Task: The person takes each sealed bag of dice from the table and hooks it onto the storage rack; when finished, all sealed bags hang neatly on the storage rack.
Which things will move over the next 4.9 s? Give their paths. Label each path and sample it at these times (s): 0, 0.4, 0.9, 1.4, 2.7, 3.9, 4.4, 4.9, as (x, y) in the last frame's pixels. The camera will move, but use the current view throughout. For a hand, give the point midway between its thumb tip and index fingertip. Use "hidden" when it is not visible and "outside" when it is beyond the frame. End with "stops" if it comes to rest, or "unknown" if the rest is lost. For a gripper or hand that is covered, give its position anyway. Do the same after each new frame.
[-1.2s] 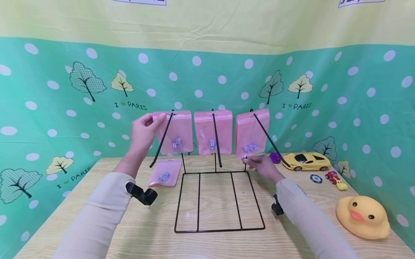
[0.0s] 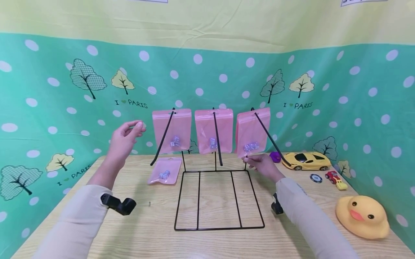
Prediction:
left hand: (138, 121) (138, 139) (143, 155) (148, 164) (153, 171) unknown

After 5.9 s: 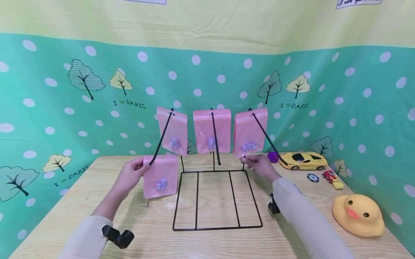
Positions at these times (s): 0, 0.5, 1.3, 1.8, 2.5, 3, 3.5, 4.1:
pink sealed bag of dice: (160, 176) (163, 186) (159, 197) (158, 191) (159, 183) (162, 164) (166, 152) (169, 142)
left hand: (148, 165) (150, 173) (139, 179) (135, 173) (140, 166) (144, 150) (150, 136) (154, 125)

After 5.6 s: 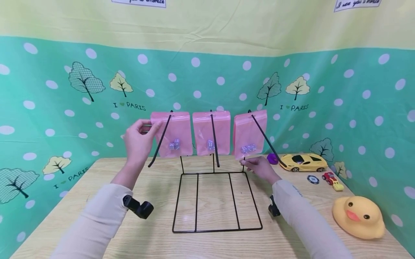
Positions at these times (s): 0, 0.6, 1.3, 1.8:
left hand: (155, 122) (156, 131) (156, 146) (151, 151)
right hand: (240, 163) (242, 164) (250, 166) (258, 165)

